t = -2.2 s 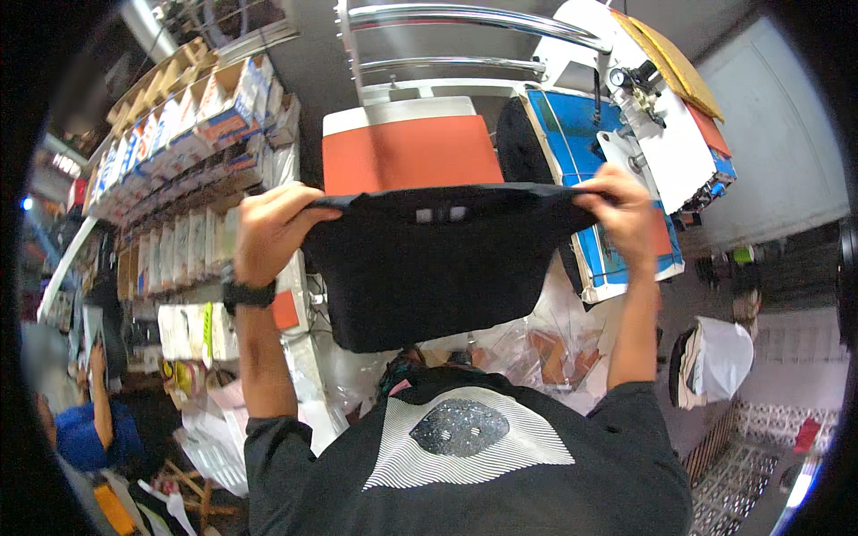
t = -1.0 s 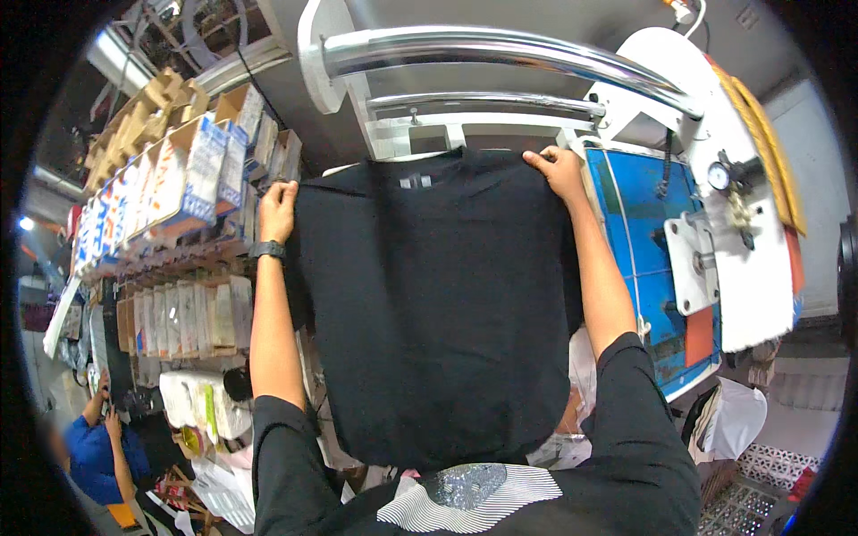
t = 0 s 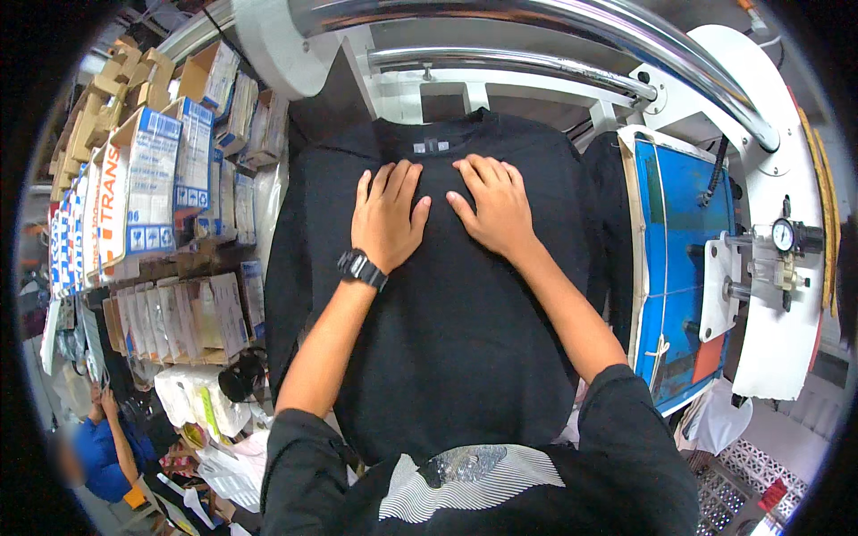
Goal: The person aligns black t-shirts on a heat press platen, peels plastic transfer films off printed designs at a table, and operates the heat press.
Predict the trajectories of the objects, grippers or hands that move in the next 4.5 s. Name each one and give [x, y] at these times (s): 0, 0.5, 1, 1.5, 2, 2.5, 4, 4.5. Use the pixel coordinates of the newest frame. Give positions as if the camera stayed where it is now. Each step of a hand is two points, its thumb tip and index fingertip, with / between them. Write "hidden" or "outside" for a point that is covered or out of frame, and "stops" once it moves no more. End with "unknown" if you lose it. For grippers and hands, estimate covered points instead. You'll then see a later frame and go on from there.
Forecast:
left hand: [425, 199]/[420, 167] [308, 353]/[325, 339] [324, 411]/[333, 412] [319, 377]/[333, 375] [314, 245]/[335, 242] [321, 209]/[332, 209] [297, 245]/[284, 242] [296, 290]/[314, 282]
right hand: [452, 195]/[459, 165] [584, 323]/[577, 328] [574, 365]/[566, 368] [572, 334]/[566, 338] [588, 240]/[580, 257] [569, 183]/[560, 192] [601, 257]/[582, 299] [597, 281]/[581, 276]

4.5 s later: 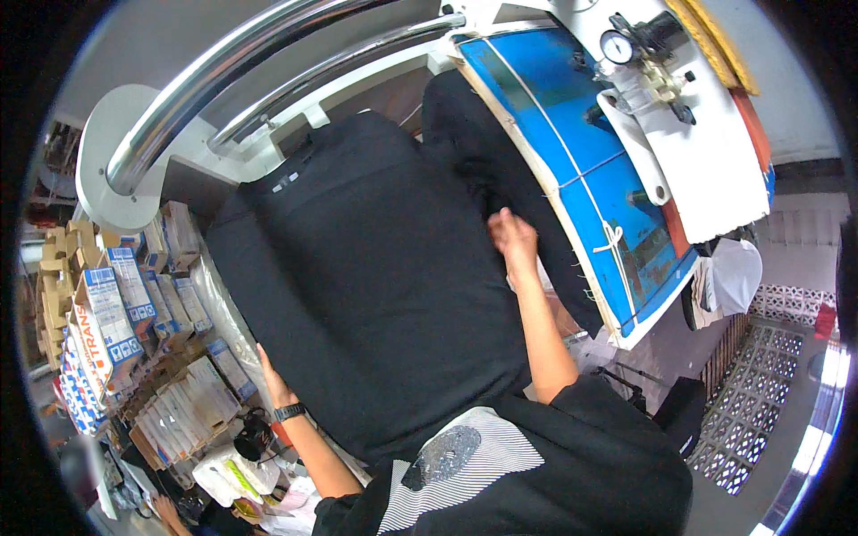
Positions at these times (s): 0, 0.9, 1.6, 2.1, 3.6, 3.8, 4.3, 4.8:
black long-sleeve shirt: [375, 281] [377, 285] [370, 284] [367, 290] [378, 301] [376, 308] [388, 317] [381, 328]
left hand: [255, 346]/[271, 334] [249, 335]/[265, 322] [226, 254]/[212, 261] [289, 223]/[265, 209] [331, 435]/[346, 437] [336, 435]/[349, 431] [352, 442]/[351, 437] [326, 448]/[308, 443]
right hand: [501, 212]/[490, 215] [464, 219]/[466, 228] [381, 127]/[389, 116] [328, 201]/[323, 170] [524, 306]/[514, 310] [524, 315]/[513, 314] [534, 333]/[533, 318] [536, 325]/[533, 305]

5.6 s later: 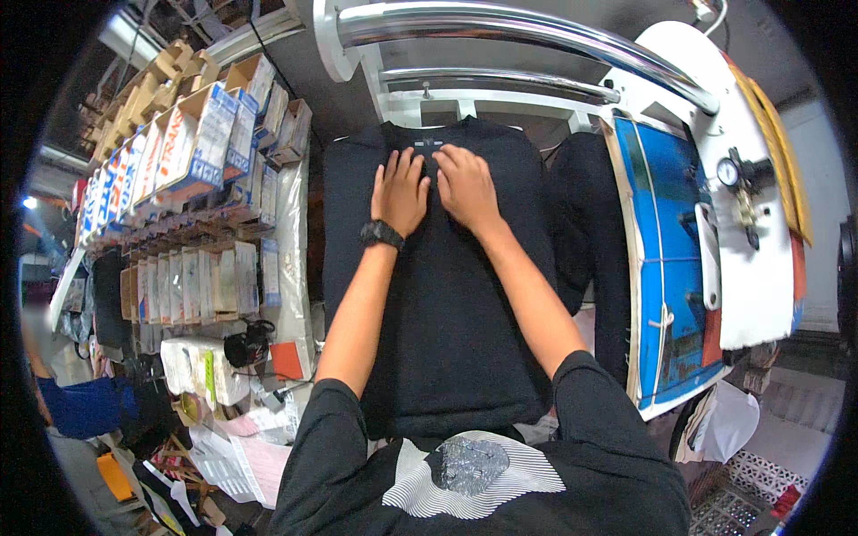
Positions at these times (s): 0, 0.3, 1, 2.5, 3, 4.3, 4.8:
#FREEMARTIN transfer film: hidden hidden hidden [327, 470] [441, 371] [432, 199] [434, 200]
left hand: [424, 180]/[419, 157] [423, 177]/[417, 161] [348, 339]/[331, 324] [306, 472]/[306, 466] [358, 368]/[369, 350] [366, 212]/[361, 203] [380, 238]/[364, 218]
right hand: [441, 172]/[438, 157] [447, 170]/[449, 157] [525, 209]/[531, 188] [339, 471]/[309, 437] [505, 371]/[503, 370] [510, 198]/[516, 200] [498, 239]/[507, 220]

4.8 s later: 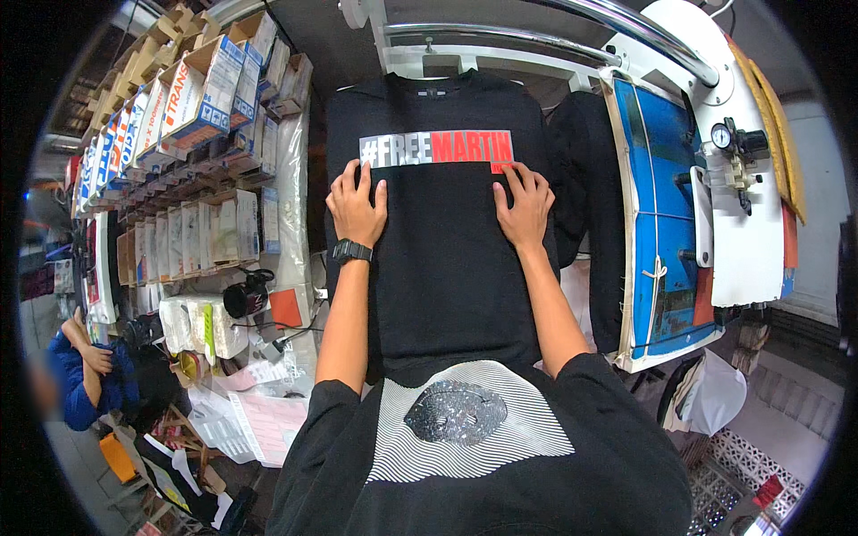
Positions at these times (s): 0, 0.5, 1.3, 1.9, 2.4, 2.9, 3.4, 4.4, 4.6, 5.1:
left hand: [381, 184]/[366, 164] [380, 183]/[365, 164] [339, 276]/[328, 257] [342, 249]/[339, 226] [388, 193]/[368, 169] [388, 192]/[368, 168] [383, 191]/[364, 167] [391, 361]/[392, 370] [393, 355]/[394, 364] [394, 352]/[395, 362]
right hand: [498, 186]/[508, 169] [498, 186]/[507, 169] [547, 252]/[553, 237] [530, 236]/[535, 214] [495, 194]/[514, 170] [493, 194]/[513, 170] [504, 190]/[520, 171] [717, 314]/[730, 307] [716, 313]/[724, 309] [717, 310]/[721, 305]

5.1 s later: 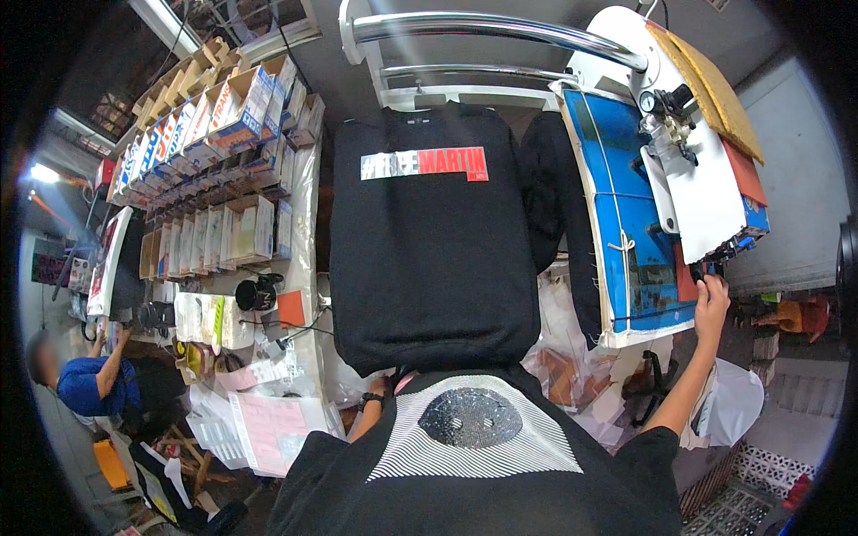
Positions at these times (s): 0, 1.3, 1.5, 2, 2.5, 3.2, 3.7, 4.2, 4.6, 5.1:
blue and white heat press head: [660, 194] [514, 207] [451, 222] [424, 195] stops
black shirt with #FREEMARTIN print: [560, 185] [560, 185] [560, 185] [560, 185] [560, 185] [644, 212] [622, 280] [661, 283] [662, 381] [722, 385]
left hand: [393, 368]/[394, 379] [381, 391]/[382, 401] [379, 389]/[379, 399] [399, 384]/[395, 393] [543, 389]/[534, 396] [712, 308]/[701, 313] [600, 245]/[577, 219] [726, 356]/[728, 336] [748, 392]/[764, 371] [717, 413]/[728, 393]
right hand: [701, 282]/[706, 278] [567, 314]/[601, 292] [495, 320]/[589, 272] [429, 324]/[488, 273] [569, 438]/[572, 432] [734, 333]/[739, 316] [689, 363]/[689, 351] [737, 322]/[728, 320] [778, 433]/[784, 418] [789, 414]/[795, 407]

